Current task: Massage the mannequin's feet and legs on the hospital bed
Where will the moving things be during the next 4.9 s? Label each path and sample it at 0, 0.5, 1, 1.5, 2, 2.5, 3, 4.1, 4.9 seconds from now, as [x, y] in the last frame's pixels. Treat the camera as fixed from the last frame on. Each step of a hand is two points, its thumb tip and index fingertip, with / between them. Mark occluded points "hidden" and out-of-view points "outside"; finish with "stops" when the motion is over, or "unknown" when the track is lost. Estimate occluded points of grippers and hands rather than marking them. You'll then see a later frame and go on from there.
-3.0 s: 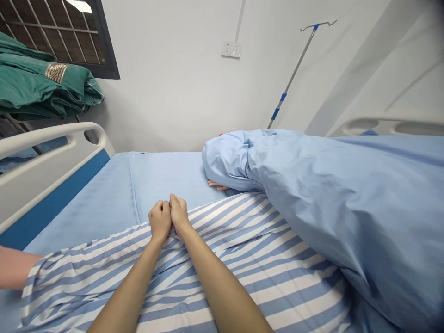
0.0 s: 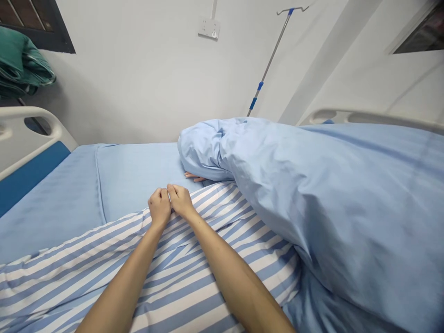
left hand: [164, 191]/[166, 202] [175, 185]/[176, 195] [175, 185]/[179, 195] [184, 175]/[189, 185] [192, 179]/[196, 189] [198, 175]/[202, 184] [203, 179]/[208, 185] outside unknown
right hand: [170, 187]/[170, 199] [179, 180]/[179, 192] [180, 181]/[181, 193] [194, 173]/[194, 184] [197, 175]/[192, 183] [203, 171]/[199, 180] [214, 172]/[212, 181] [144, 272]/[145, 266] outside

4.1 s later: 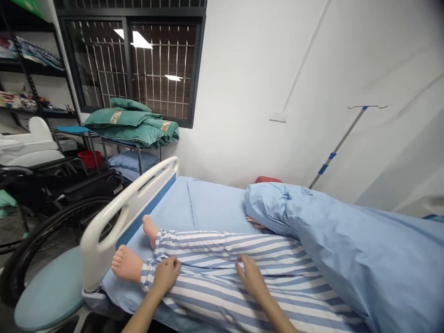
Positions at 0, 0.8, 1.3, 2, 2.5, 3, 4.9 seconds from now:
left hand: [177, 259]/[178, 265] [138, 276]/[129, 293] [139, 284]/[135, 295] [134, 284]/[135, 290] [138, 296]/[138, 299] unknown
right hand: [238, 262]/[236, 260] [186, 303]/[189, 275] [176, 305]/[181, 275] stops

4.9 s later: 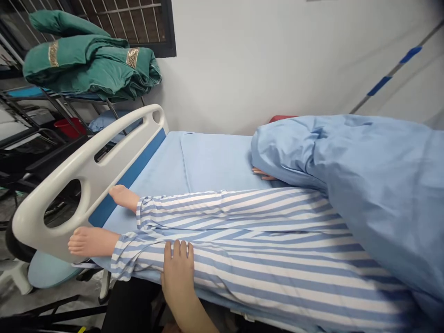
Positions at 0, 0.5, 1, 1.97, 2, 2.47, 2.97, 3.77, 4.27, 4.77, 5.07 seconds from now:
right hand: [162, 268]/[166, 239] [161, 267]/[166, 240] [160, 269]/[165, 242] [158, 271]/[162, 243] [158, 271]/[162, 243] [152, 270]/[162, 244] [126, 241]/[127, 246] [130, 231]/[129, 246] [140, 222]/[133, 233] [146, 226]/[144, 235] [153, 226]/[148, 235]

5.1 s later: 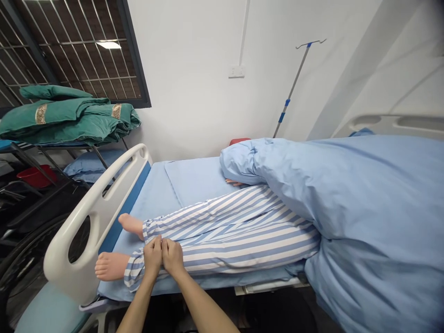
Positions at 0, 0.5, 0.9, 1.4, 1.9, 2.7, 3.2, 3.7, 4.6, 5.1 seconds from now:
left hand: [161, 236]/[163, 245] [166, 240]/[171, 244] [175, 232]/[177, 242] [179, 235]/[182, 243] [187, 233]/[189, 244] [190, 229]/[192, 240] [196, 234]/[198, 241] [206, 229]/[207, 238] [216, 230]/[217, 240] [223, 227]/[225, 236]
right hand: [165, 238]/[162, 249] [170, 236]/[169, 245] [180, 230]/[174, 242] [182, 233]/[179, 244] [191, 229]/[188, 242] [197, 229]/[194, 241] [200, 231]/[198, 242] [210, 226]/[207, 236] [220, 225]/[217, 236] [229, 227]/[224, 237]

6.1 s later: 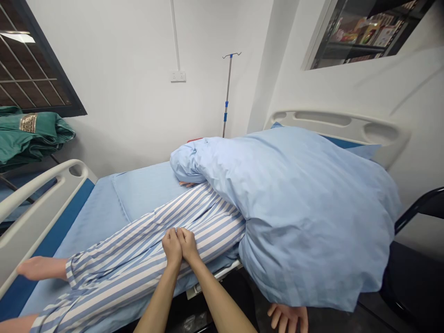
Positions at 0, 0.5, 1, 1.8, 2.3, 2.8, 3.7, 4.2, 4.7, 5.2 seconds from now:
left hand: [172, 231]/[176, 240] [181, 235]/[183, 243] [187, 228]/[189, 237] [197, 224]/[201, 232] [203, 213]/[205, 224] [208, 219]/[212, 225] [218, 213]/[221, 218] [130, 258]/[133, 270] unknown
right hand: [179, 229]/[178, 241] [184, 229]/[183, 238] [190, 224]/[188, 234] [201, 217]/[202, 227] [208, 214]/[208, 224] [212, 211]/[213, 220] [226, 206]/[225, 214] [224, 208]/[223, 215] [222, 208]/[222, 213] [82, 270]/[89, 282]

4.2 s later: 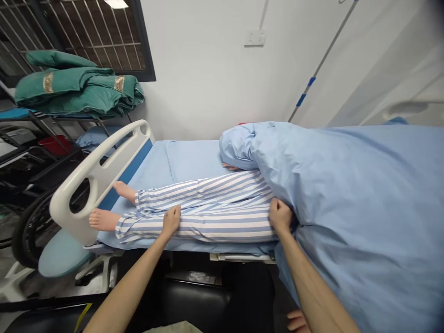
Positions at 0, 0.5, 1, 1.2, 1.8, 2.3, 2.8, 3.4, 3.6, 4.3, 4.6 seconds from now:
right hand: [274, 201]/[269, 207] [270, 199]/[267, 205] [148, 201]/[150, 211] [136, 207]/[136, 215] [142, 205]/[139, 214] [142, 205]/[140, 214] [147, 204]/[143, 213] [147, 204]/[146, 210] [150, 206]/[149, 212] [159, 203]/[155, 212] [158, 202]/[156, 210]

